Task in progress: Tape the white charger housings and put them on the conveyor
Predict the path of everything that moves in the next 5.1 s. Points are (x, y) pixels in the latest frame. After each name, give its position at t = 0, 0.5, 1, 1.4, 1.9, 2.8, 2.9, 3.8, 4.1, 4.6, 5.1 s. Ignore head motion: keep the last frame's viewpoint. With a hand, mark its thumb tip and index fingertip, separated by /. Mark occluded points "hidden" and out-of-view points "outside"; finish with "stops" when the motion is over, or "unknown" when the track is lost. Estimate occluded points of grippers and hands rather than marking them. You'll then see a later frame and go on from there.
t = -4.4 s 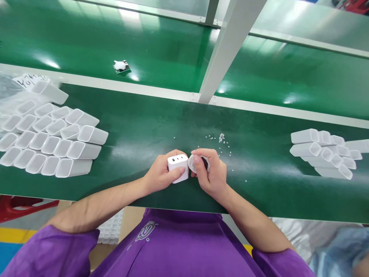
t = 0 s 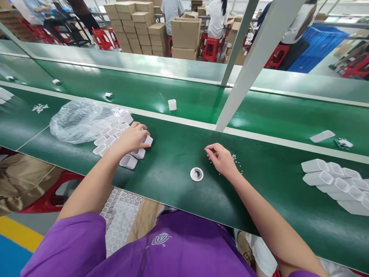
white charger housing: (146, 141) (213, 153) (216, 154) (214, 153) (215, 152) (216, 152) (219, 152) (218, 152) (216, 150) (213, 151) (213, 153)
left hand: (149, 145)/(149, 138) (214, 155)/(212, 148) (215, 164)/(213, 150) (212, 162)/(212, 150) (211, 161)/(212, 150) (212, 161)/(212, 150) (215, 164)/(213, 152) (215, 169)/(214, 151) (214, 165)/(211, 149) (206, 159)/(204, 150) (208, 158)/(205, 157)
right hand: (206, 148)/(205, 152) (221, 154)/(216, 154) (223, 153)/(217, 154) (225, 152)/(219, 151) (225, 151)/(218, 151) (223, 152)/(220, 154) (221, 153)/(219, 155) (222, 157)/(218, 155) (218, 160)/(213, 156) (213, 157)/(210, 151) (212, 159)/(208, 156)

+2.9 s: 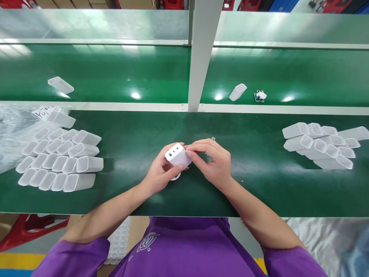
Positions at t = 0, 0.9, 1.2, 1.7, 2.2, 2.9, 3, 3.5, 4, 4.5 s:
white charger housing: (178, 156) (177, 156) (175, 154) (169, 157) (169, 162) (169, 159) (170, 159) (170, 160) (161, 109) (182, 81)
left hand: (184, 164)/(183, 146) (188, 167)/(183, 145) (186, 163)/(180, 143) (175, 157)/(174, 144) (177, 156)/(176, 152) (179, 157)/(176, 154) (179, 156)/(176, 153) (178, 155)/(175, 152) (161, 115)/(152, 101) (182, 87)/(174, 72)
right hand: (190, 149)/(187, 153) (191, 153)/(185, 153) (188, 158)/(179, 156) (181, 156)/(176, 148) (179, 160)/(175, 155) (178, 160)/(174, 158) (178, 159)/(175, 156) (178, 158)/(175, 156) (187, 147)/(181, 142) (205, 137)/(199, 138)

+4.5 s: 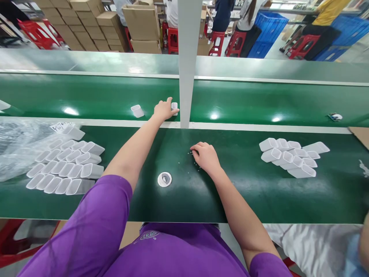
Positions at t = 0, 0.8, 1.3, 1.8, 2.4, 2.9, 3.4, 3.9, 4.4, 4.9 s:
white charger housing: (174, 107) (17, 106) stops
white charger housing: (93, 148) (92, 150) (164, 161) (167, 162) (176, 171) (167, 162) (167, 164) (166, 164) (165, 166) (162, 168)
left hand: (176, 110)/(170, 100) (98, 150)/(93, 144) (159, 160)/(167, 149) (164, 161)/(173, 159) (171, 173)/(176, 156) (173, 170)/(169, 159) (174, 172)/(171, 156) (175, 172)/(169, 155) (168, 167)/(173, 157) (166, 164)/(171, 163)
right hand: (194, 149)/(189, 150) (179, 159)/(181, 163) (178, 155)/(177, 158) (178, 155)/(174, 157) (179, 154)/(176, 156) (176, 158)/(172, 159) (175, 160)/(170, 159) (175, 162)/(170, 161) (171, 161)/(166, 159) (168, 164)/(165, 164)

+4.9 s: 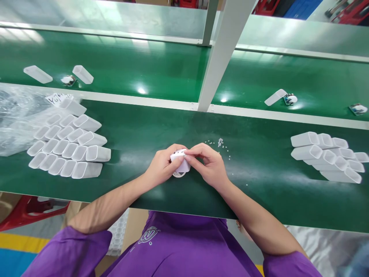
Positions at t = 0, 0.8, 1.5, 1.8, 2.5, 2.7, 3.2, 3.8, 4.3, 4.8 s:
white charger housing: (180, 161) (179, 162) (179, 156) (150, 81) (141, 76) stops
white charger housing: (98, 154) (98, 154) (98, 154) (98, 154) (98, 154) (98, 154) (98, 155) (187, 161) (185, 162) (182, 154)
left hand: (184, 154)/(187, 153) (184, 155)/(184, 155) (182, 153)/(177, 138) (157, 84)/(148, 79) (135, 80)/(127, 71) (99, 106)/(96, 101) (103, 159)/(101, 147) (186, 157)/(199, 144) (180, 155)/(195, 146) (175, 145)/(195, 145)
right hand: (187, 156)/(183, 155) (186, 157)/(183, 156) (187, 153)/(183, 149) (194, 147)/(186, 144) (205, 141)/(204, 143) (205, 138)/(205, 141) (204, 138)/(202, 141) (203, 142)/(200, 144) (200, 143)/(196, 145) (199, 144)/(192, 144)

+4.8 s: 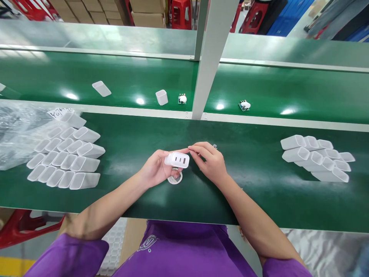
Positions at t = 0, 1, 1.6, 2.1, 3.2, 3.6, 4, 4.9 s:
white charger housing: (177, 160) (177, 161) (179, 164) (177, 148) (177, 157) (178, 156) (180, 157) (176, 163)
left hand: (170, 152)/(190, 151) (174, 154)/(189, 152) (172, 155)/(190, 151) (172, 145)/(181, 144) (181, 159)/(182, 149) (186, 164)/(183, 148) (186, 167)/(183, 145) (179, 157)/(184, 154)
right hand: (193, 150)/(187, 150) (192, 151)/(188, 152) (194, 150)/(189, 151) (195, 150)/(192, 151) (190, 155)/(184, 158) (191, 156)/(184, 158) (192, 156)/(184, 157) (183, 159)/(180, 156)

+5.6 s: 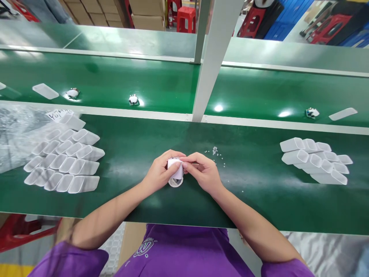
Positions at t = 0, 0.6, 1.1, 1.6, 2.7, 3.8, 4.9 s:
white charger housing: (175, 168) (177, 169) (180, 168) (178, 166) (139, 144) (114, 114) (114, 114)
white charger housing: (84, 184) (84, 184) (84, 184) (84, 184) (84, 184) (84, 184) (181, 154)
left hand: (180, 161)/(184, 158) (181, 163)/(185, 160) (181, 165)/(185, 160) (181, 164)/(184, 163) (154, 130)/(167, 129) (143, 160)/(147, 152) (187, 169)/(179, 146)
right hand: (183, 164)/(180, 161) (183, 167)/(180, 163) (184, 167)/(179, 164) (182, 168)/(177, 165) (161, 139)/(157, 125) (200, 163)/(201, 168) (197, 163)/(193, 163)

